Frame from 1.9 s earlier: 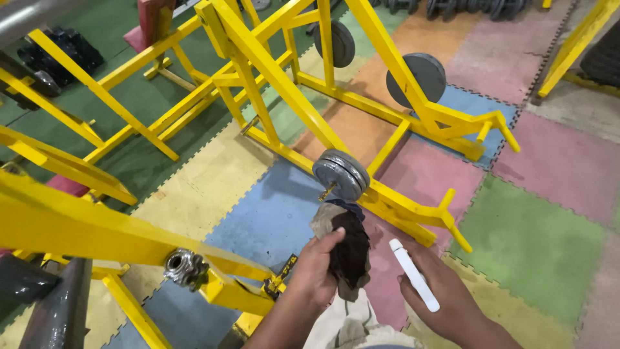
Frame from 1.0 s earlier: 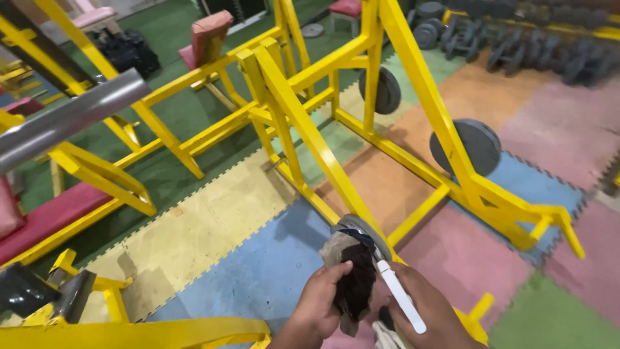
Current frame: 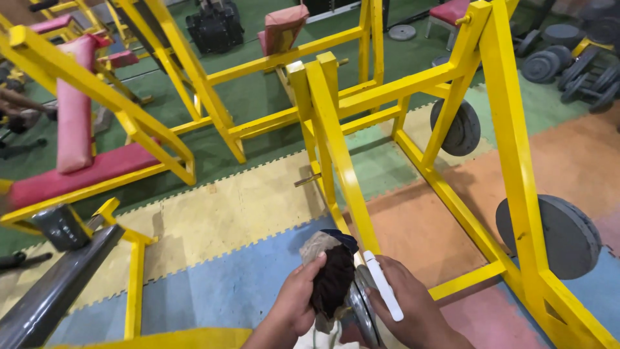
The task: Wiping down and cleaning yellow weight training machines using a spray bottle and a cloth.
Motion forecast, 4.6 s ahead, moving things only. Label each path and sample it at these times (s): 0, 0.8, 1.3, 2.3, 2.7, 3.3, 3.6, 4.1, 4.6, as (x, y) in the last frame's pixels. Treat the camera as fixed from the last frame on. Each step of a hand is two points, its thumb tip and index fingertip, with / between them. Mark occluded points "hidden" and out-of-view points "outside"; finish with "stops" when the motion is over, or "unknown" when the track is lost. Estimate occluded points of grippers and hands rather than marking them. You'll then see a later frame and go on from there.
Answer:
dark brown and grey cloth: (333, 271) (329, 201) (328, 175) (281, 119) (251, 69) (264, 64) (276, 68) (271, 81) (296, 70)
spray bottle with white trigger head: (384, 288) (351, 236) (349, 219) (311, 171) (279, 128) (286, 109) (288, 105) (292, 103) (299, 106)
left hand: (322, 253)/(339, 255) (324, 190)/(333, 195) (326, 171)/(332, 172) (277, 118)/(287, 121) (244, 66)/(255, 70) (260, 65)/(271, 70) (277, 73)/(281, 70) (296, 93)/(294, 69) (298, 74)/(297, 69)
right hand: (369, 293)/(372, 258) (340, 236)/(351, 213) (339, 220)/(347, 201) (305, 177)/(313, 153) (276, 132)/(284, 110) (279, 115)/(286, 94) (280, 110)/(290, 93) (284, 110)/(294, 90) (291, 111)/(303, 93)

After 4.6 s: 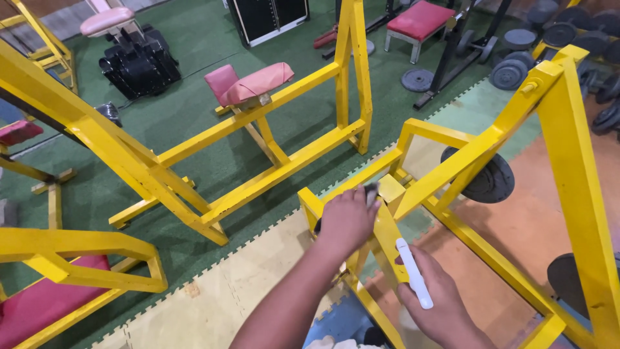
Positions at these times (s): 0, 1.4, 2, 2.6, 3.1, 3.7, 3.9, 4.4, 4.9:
dark brown and grey cloth: (364, 195) (336, 221) (346, 250) (355, 257) (352, 219) (370, 205) (355, 210) (380, 234) (386, 192)
spray bottle with white trigger head: (414, 276) (402, 284) (394, 284) (404, 288) (415, 278) (421, 278) (424, 278) (436, 280) (436, 283)
left hand: (378, 206)/(359, 188) (328, 205)/(342, 212) (318, 229)/(344, 227) (326, 233)/(350, 230) (364, 259)/(362, 236) (394, 210)/(367, 189) (391, 226)/(384, 195) (403, 271)/(409, 238) (405, 207)/(393, 173)
right hand: (402, 287)/(406, 247) (394, 294)/(394, 257) (384, 295)/(387, 255) (395, 300)/(395, 259) (403, 287)/(407, 246) (409, 287)/(416, 248) (412, 284)/(420, 245) (422, 287)/(432, 247) (422, 292)/(432, 250)

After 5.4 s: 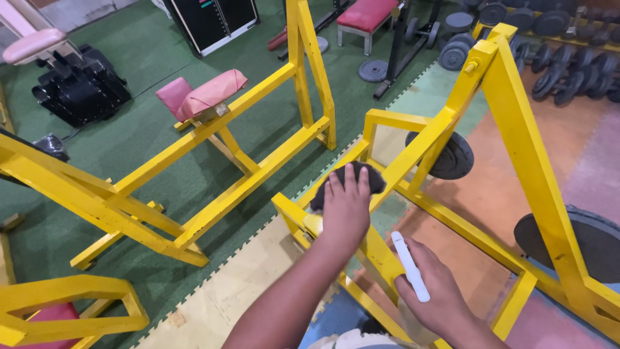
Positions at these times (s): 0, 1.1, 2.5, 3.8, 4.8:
dark brown and grey cloth: (351, 181) (353, 165) (315, 202) (337, 259) (340, 252)
spray bottle with white trigger head: (411, 269) (393, 273) (379, 271) (373, 275) (378, 276)
left hand: (367, 195)/(360, 167) (359, 177)/(340, 175) (316, 201)/(312, 202) (318, 236)/(336, 231) (323, 235)/(339, 224)
right hand: (399, 279)/(396, 237) (388, 285)/(384, 244) (376, 283)/(370, 243) (372, 286)/(359, 252) (378, 287)/(364, 255)

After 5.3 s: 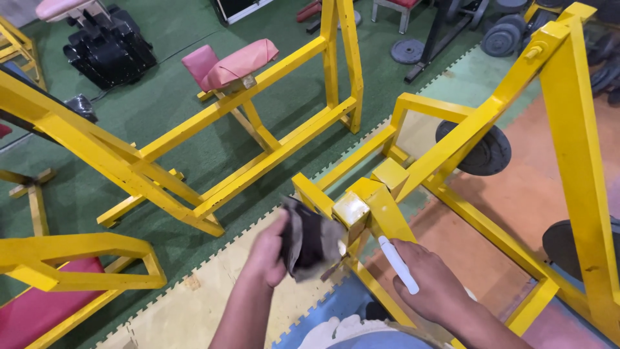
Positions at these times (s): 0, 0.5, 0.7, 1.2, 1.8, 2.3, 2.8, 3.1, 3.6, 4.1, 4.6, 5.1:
dark brown and grey cloth: (310, 240) (358, 208) (370, 200) (343, 247) (371, 282) (337, 282) (260, 259) (248, 237) (257, 189) (269, 160) (291, 167) (294, 179)
spray bottle with white trigger head: (399, 267) (403, 267) (405, 270) (418, 279) (443, 309) (396, 305) (294, 279) (277, 254) (281, 205) (286, 179) (317, 219) (314, 244)
left hand: (285, 213)/(305, 215) (383, 228)/(363, 195) (388, 216)/(369, 185) (326, 233)/(343, 229) (331, 275)/(356, 254) (303, 279)/(328, 261) (232, 253)/(265, 245) (222, 230)/(252, 227) (233, 175)/(259, 181) (255, 141)/(276, 153) (292, 147)/(302, 163) (301, 162)/(306, 181)
right hand: (399, 279)/(386, 239) (398, 280)/(394, 240) (401, 285)/(393, 241) (416, 294)/(397, 249) (439, 321)/(414, 283) (395, 317)/(372, 279) (296, 291)/(279, 254) (277, 267)/(265, 232) (280, 215)/(273, 184) (280, 189)/(285, 160) (307, 220)/(331, 205) (305, 240)/(328, 238)

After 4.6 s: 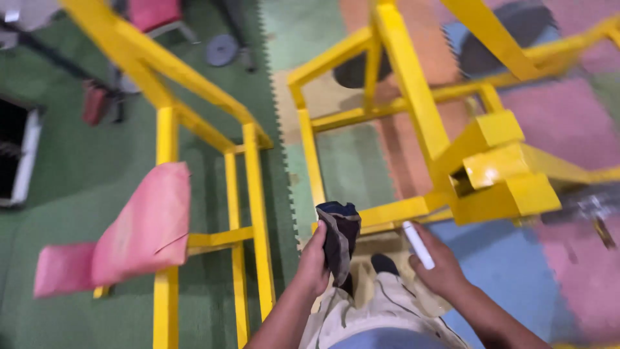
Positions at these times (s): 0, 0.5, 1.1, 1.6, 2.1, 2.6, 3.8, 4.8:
dark brown and grey cloth: (339, 238) (344, 241) (347, 243) (342, 241) (382, 207) (343, 222) (316, 225) (322, 227)
spray bottle with white trigger head: (419, 247) (435, 264) (410, 250) (408, 242) (422, 243) (407, 245) (402, 253) (401, 261)
left hand: (320, 224)/(337, 223) (333, 222)/(350, 229) (337, 225)/(346, 232) (335, 229)/(336, 231) (399, 216)/(393, 204) (356, 234)/(345, 219) (326, 224)/(308, 223) (332, 227)/(320, 219)
right hand: (413, 258)/(412, 224) (426, 271)/(432, 246) (405, 258)/(406, 236) (404, 248)/(403, 230) (414, 246)/(417, 226) (402, 251)/(400, 231) (397, 257)/(394, 234) (395, 264)/(393, 241)

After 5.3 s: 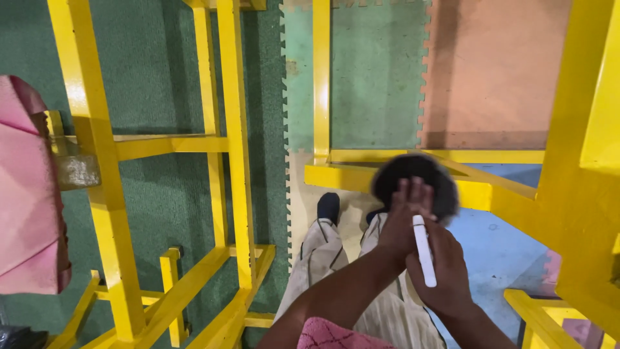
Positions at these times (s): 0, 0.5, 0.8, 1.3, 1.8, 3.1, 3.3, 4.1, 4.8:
dark brown and grey cloth: (415, 184) (306, 160) (313, 179) (365, 200) (409, 237) (603, 133) (581, 118) (614, 204) (576, 82)
spray bottle with white trigger head: (424, 253) (431, 259) (460, 290) outside outside (598, 294) (556, 299) outside (605, 271)
left hand: (420, 221)/(422, 208) (317, 177)/(306, 160) (307, 183)/(303, 177) (330, 202)/(353, 184) (354, 234)/(381, 201) (582, 53)/(618, 92) (571, 30)/(594, 83) outside outside
right hand: (414, 255)/(426, 221) (420, 259)/(428, 223) (446, 290)/(460, 251) outside/(520, 341) outside (549, 286)/outside (508, 288)/outside (567, 330)/outside (556, 253)/outside

